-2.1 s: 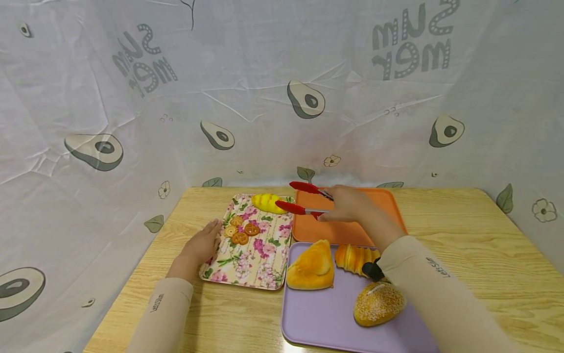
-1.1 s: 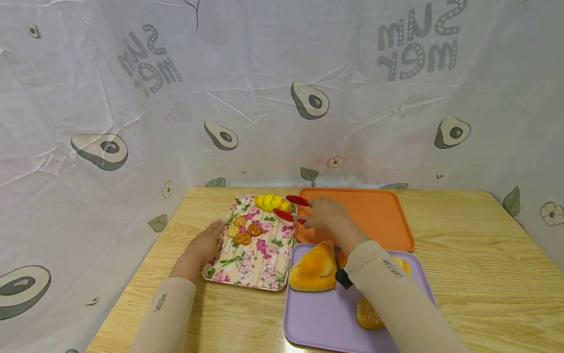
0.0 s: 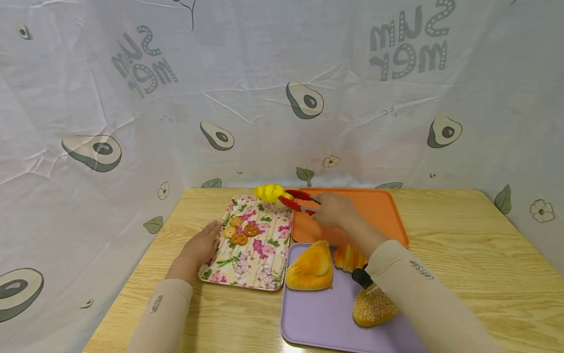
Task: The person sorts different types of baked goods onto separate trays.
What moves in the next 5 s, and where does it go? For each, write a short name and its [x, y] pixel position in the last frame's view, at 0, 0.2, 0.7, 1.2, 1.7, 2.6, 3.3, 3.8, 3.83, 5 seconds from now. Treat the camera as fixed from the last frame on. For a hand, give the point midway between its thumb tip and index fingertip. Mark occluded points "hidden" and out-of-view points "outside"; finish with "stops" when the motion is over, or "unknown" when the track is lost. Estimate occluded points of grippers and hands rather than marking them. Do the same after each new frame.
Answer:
red kitchen tongs: [303, 202] [308, 201] [325, 204] [346, 226] [361, 247] [379, 283] [376, 290] [374, 283] [374, 281] [345, 227]
yellow striped croissant: [271, 193] [275, 191] [286, 192] [294, 210] [302, 239] [318, 294] [319, 306] stops
right hand: [318, 209] [324, 208] [346, 211] [367, 233] [382, 252] [397, 280] [392, 284] [392, 280] [392, 279] [362, 228]

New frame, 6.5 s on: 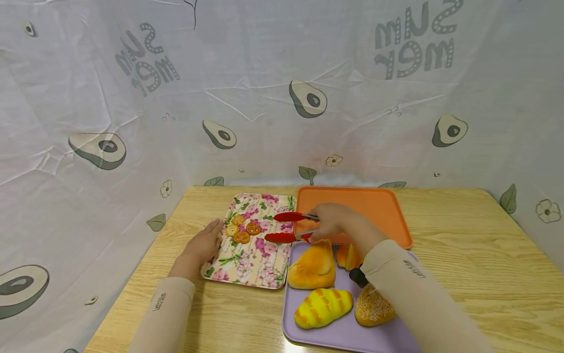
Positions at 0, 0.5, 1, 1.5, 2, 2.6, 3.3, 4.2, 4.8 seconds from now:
red kitchen tongs: [299, 227] [287, 228] [282, 228] [277, 228] [275, 228] [293, 216] [323, 208] [360, 207] [371, 212]
dark brown cookie: [254, 228] [254, 228] [254, 228] [254, 228] [252, 228] [269, 214] [297, 203] [336, 201] [348, 205]
right hand: [313, 227] [301, 230] [296, 230] [292, 231] [293, 230] [310, 219] [339, 213] [377, 214] [389, 217]

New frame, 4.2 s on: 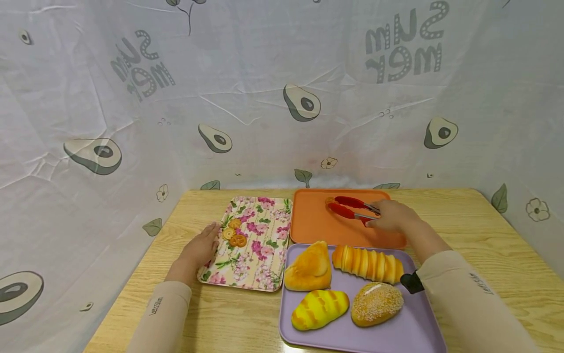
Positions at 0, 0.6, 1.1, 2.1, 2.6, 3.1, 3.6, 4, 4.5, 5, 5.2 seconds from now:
red kitchen tongs: [355, 209] [366, 213] [368, 214] [322, 210] [300, 218] [278, 228] [266, 237] [263, 238] [262, 239] [262, 239] [264, 235]
dark brown cookie: [331, 203] [343, 206] stops
right hand: [371, 215] [383, 218] [385, 220] [337, 214] [314, 221] [294, 229] [281, 238] [278, 239] [277, 241] [278, 241] [281, 236]

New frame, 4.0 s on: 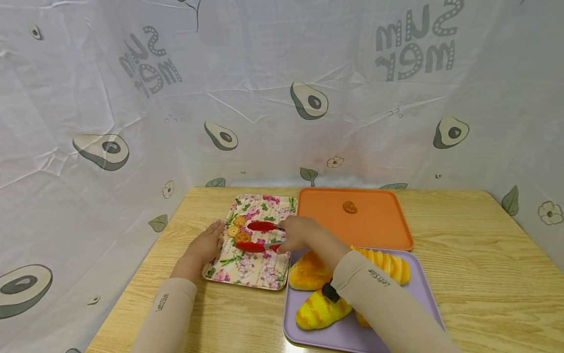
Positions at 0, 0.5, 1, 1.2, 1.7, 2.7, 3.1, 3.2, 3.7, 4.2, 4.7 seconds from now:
red kitchen tongs: [268, 236] [267, 238] [267, 237] [269, 233] [289, 222] [333, 207] [341, 206] [343, 206] [348, 208] stops
golden brown cookie: [242, 237] [242, 237] [241, 239] [244, 234] [261, 222] [310, 203] [318, 201] [320, 201] [327, 202] stops
right hand: [283, 238] [282, 240] [283, 239] [286, 235] [304, 224] [347, 213] [357, 212] [358, 212] [363, 213] stops

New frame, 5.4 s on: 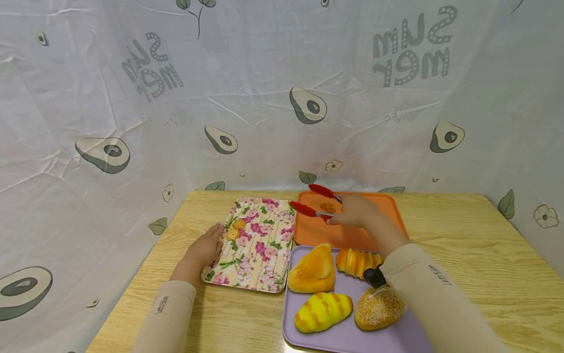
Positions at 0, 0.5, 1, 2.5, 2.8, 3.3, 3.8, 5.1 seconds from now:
red kitchen tongs: [323, 204] [293, 214] [275, 225] [253, 238] [253, 236] [254, 236] [260, 234] [310, 215]
pale round cookie: [233, 233] [233, 233] [233, 233] [233, 233] [233, 233] [233, 234] [239, 231] [287, 209]
right hand: [337, 214] [309, 218] [289, 228] [270, 248] [272, 245] [271, 243] [276, 238] [325, 220]

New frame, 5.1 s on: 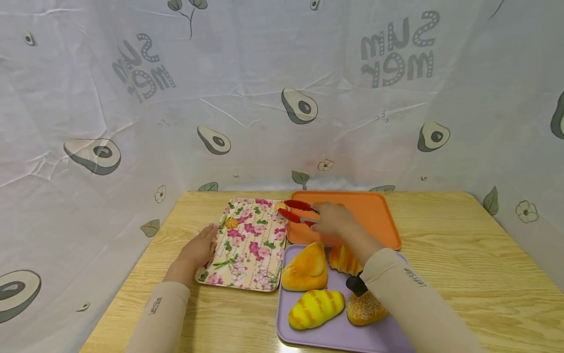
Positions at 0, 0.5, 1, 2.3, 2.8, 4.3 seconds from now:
red kitchen tongs: [303, 213] [316, 210] [328, 216] [322, 211] [298, 213] [256, 224]
pale round cookie: [280, 208] [294, 205] [306, 211] stops
right hand: [317, 218] [332, 217] [342, 224] [337, 217] [314, 217] [270, 229]

